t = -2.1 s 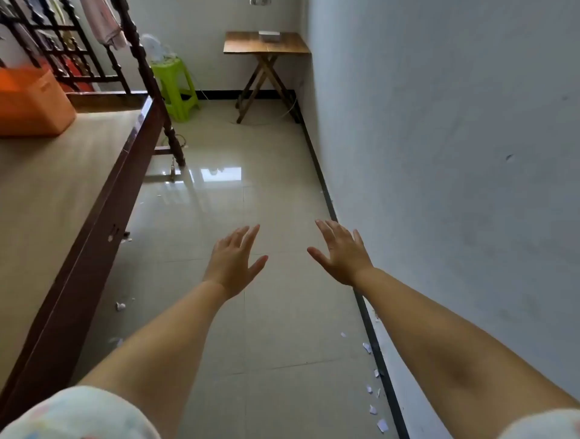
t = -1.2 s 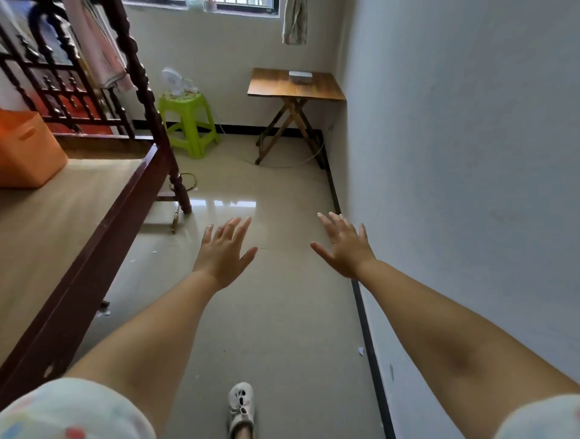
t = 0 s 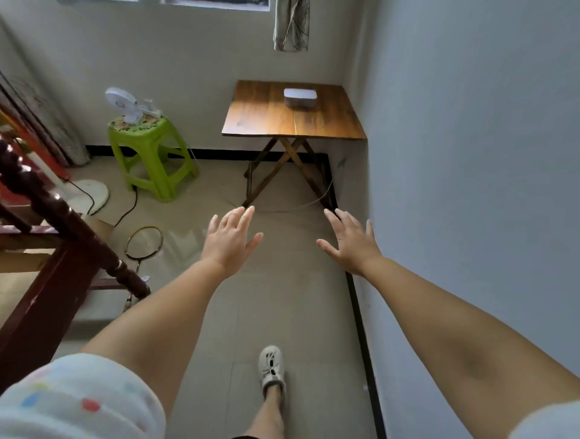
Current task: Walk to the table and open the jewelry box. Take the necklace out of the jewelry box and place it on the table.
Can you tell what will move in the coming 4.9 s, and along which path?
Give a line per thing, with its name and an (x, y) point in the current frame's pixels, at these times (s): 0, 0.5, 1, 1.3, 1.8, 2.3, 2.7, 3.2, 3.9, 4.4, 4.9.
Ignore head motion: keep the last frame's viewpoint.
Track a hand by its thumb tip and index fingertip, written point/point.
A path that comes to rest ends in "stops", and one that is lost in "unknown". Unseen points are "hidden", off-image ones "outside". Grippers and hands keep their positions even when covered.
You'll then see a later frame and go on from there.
clear jewelry box with white lid: (300, 97) (300, 97) (300, 97) (300, 97) (300, 97) (299, 94) (299, 84) (300, 89) (297, 82) stops
silver necklace with round pale pendant: hidden hidden hidden hidden hidden hidden (290, 92) (290, 92) (290, 81) (289, 73) (280, 65)
left hand: (258, 231)/(248, 205) (287, 137)/(281, 121) (287, 99)/(279, 90) (279, 86)/(273, 79) (285, 83)/(278, 82) (283, 88)/(286, 92) (287, 93)/(284, 93) (287, 95)/(284, 94) (286, 97)/(284, 96) (288, 94)/(281, 91) (278, 77)/(278, 80)
right hand: (319, 239)/(328, 209) (331, 147)/(337, 130) (324, 103)/(326, 92) (310, 93)/(314, 85) (307, 90)/(309, 84) (301, 108)/(298, 99) (305, 77)/(304, 77) (309, 91)/(310, 94) (285, 97)/(286, 98) (289, 76)/(289, 78) (287, 75)/(282, 74)

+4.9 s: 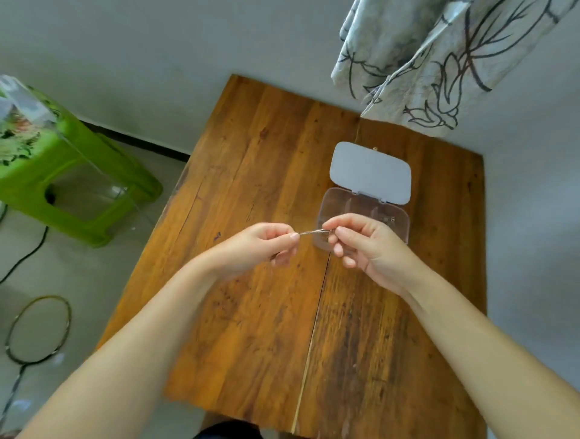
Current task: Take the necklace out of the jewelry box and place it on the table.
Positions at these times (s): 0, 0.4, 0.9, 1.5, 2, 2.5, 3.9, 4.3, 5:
silver necklace with round pale pendant: (312, 233) (236, 303) (230, 308) (238, 289) stops
silver necklace with small ornate pendant: (361, 222) (361, 222) (361, 222) (361, 222) (361, 222) (375, 206) (267, 319) (270, 314) (276, 316)
left hand: (300, 235)/(295, 257) (242, 269)/(225, 276) (251, 267)/(253, 256) (312, 250)/(318, 222) (335, 246)/(324, 243) (335, 245)/(326, 243) (255, 346)/(260, 355) (264, 351)/(257, 353) (329, 255)/(327, 234)
right hand: (334, 231)/(320, 228) (238, 332)/(235, 336) (218, 342)/(216, 351) (366, 248)/(358, 249) (379, 216)/(369, 213) (379, 203)/(376, 202) (288, 272)/(283, 269) (284, 271)/(277, 268) (403, 220)/(393, 215)

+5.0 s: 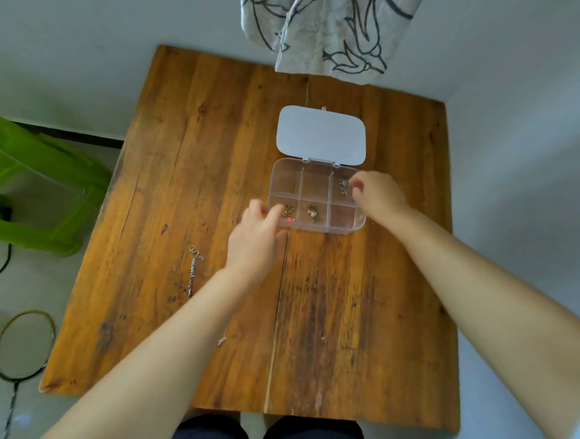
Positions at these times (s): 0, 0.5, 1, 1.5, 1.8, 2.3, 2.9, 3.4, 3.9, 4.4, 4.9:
silver necklace with charm cluster: (344, 186) (344, 183) (344, 179) (329, 163) (300, 216) (268, 299) (266, 296) (267, 301) stops
gold necklace with red pendant: (289, 213) (289, 213) (289, 213) (289, 213) (289, 213) (289, 213) (289, 213) (287, 213) (284, 213) (282, 213) (325, 194)
left hand: (281, 232)/(277, 210) (284, 221)/(274, 217) (284, 219)/(275, 215) (320, 208)/(324, 190) (278, 265)/(293, 275) (255, 348)/(263, 353) (262, 345)/(257, 352) (267, 331)/(255, 342) (283, 218)/(272, 207) (281, 218)/(273, 209) (311, 194)/(315, 211)
right hand: (359, 184)/(349, 180) (356, 189)/(347, 187) (352, 160)/(355, 161) (352, 126)/(355, 130) (349, 132)/(350, 134) (297, 231)/(293, 232) (282, 243)/(278, 239) (297, 212)/(284, 214) (284, 221)/(291, 218) (298, 218)/(293, 222) (341, 194)/(334, 199)

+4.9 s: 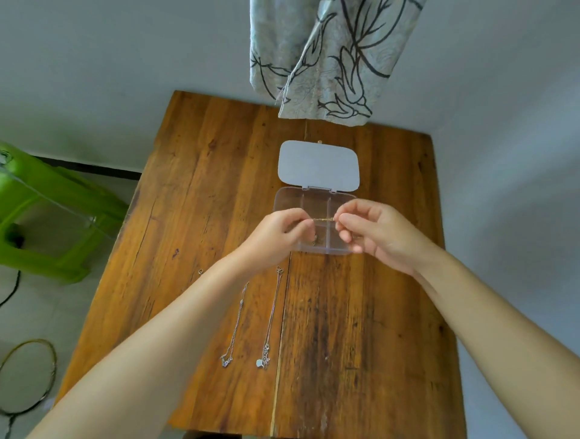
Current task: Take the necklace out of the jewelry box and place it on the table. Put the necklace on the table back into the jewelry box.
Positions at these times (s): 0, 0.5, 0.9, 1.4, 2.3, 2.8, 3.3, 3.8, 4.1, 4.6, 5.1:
silver necklace with round pale pendant: (200, 272) (200, 272) (200, 272) (200, 272) (200, 272) (200, 272) (200, 272) (200, 272) (200, 272) (174, 315) (285, 219)
gold necklace with red pendant: (324, 219) (315, 329) (314, 334) stops
gold necklace with white pendant: (313, 235) (313, 235) (313, 235) (313, 235) (334, 216) (393, 306) (387, 335) (364, 317) stops
left hand: (311, 219)/(315, 234) (322, 281)/(303, 284) (320, 289)/(317, 278) (278, 251)/(279, 237) (333, 239)/(337, 222) (376, 266)/(363, 281) (381, 286)/(373, 279) (278, 300)/(278, 291) (188, 349)/(180, 340) (186, 337)/(182, 342) (259, 221)/(263, 222)
right hand: (337, 219)/(331, 223) (317, 376)/(315, 373) (308, 376)/(310, 379) (330, 243)/(325, 241) (338, 212)/(330, 218) (403, 342)/(400, 335) (378, 380)/(378, 380) (351, 320)/(345, 327) (224, 294)/(220, 290) (195, 299)/(200, 298) (309, 218)/(304, 214)

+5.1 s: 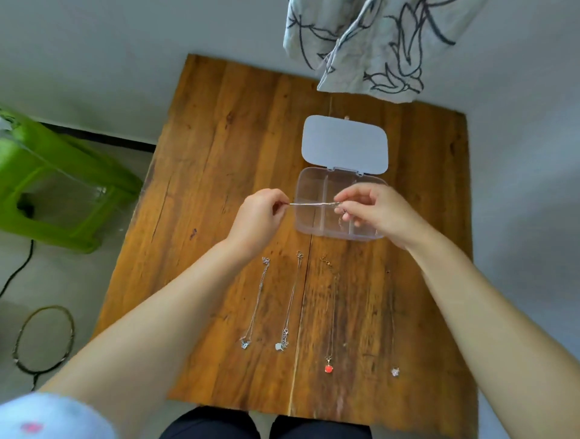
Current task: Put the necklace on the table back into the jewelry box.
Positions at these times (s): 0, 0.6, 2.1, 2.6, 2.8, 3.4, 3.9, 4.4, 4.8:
silver necklace with small ornate pendant: (256, 303) (256, 303) (344, 181) (337, 197) stops
gold necklace with red pendant: (333, 315) (333, 315) (333, 315) (333, 315) (333, 315) (335, 281) (324, 209) (313, 215) (305, 218)
left hand: (283, 204)/(287, 205) (306, 191)/(306, 187) (335, 184)/(336, 184) (341, 249)/(344, 247) (331, 267)/(337, 250) (335, 231)/(333, 231) (311, 200)/(312, 203) (344, 218)/(347, 220) (383, 267)/(400, 256)
right hand: (339, 203)/(333, 199) (336, 172)/(326, 170) (355, 173)/(349, 170) (367, 261)/(358, 258) (340, 299)/(341, 285) (341, 287)/(335, 284) (337, 206)/(330, 204) (424, 246)/(413, 243) (398, 308)/(400, 302)

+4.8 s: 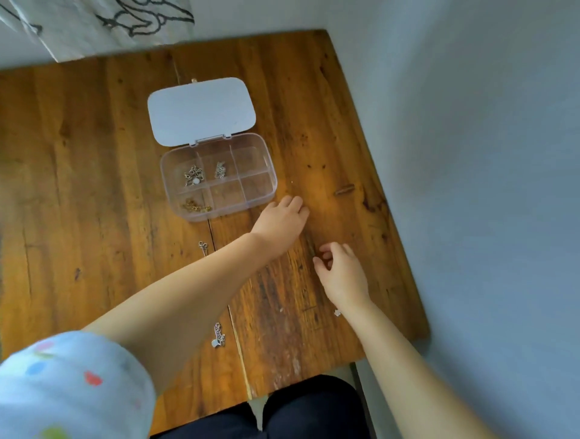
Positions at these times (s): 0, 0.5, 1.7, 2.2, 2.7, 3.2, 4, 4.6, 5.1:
silver necklace with charm cluster: (218, 332) (218, 332) (218, 332) (192, 305) (197, 294) (301, 247) (362, 237) (362, 249) (360, 235)
gold necklace with white pendant: (313, 249) (296, 242) (229, 195) stops
left hand: (292, 221)/(305, 202) (278, 211)/(278, 211) (193, 240)/(193, 235) (199, 245)/(198, 246) (180, 219)/(181, 225) (272, 183)/(275, 190) (342, 176)/(346, 177) (342, 183)/(346, 186) (306, 213)/(313, 207)
right hand: (317, 254)/(321, 246) (307, 252)/(303, 256) (243, 270)/(237, 271) (204, 340)/(214, 328) (253, 316)/(244, 308) (333, 282)/(330, 275) (383, 286)/(381, 282) (384, 292)/(384, 295) (377, 235)/(363, 236)

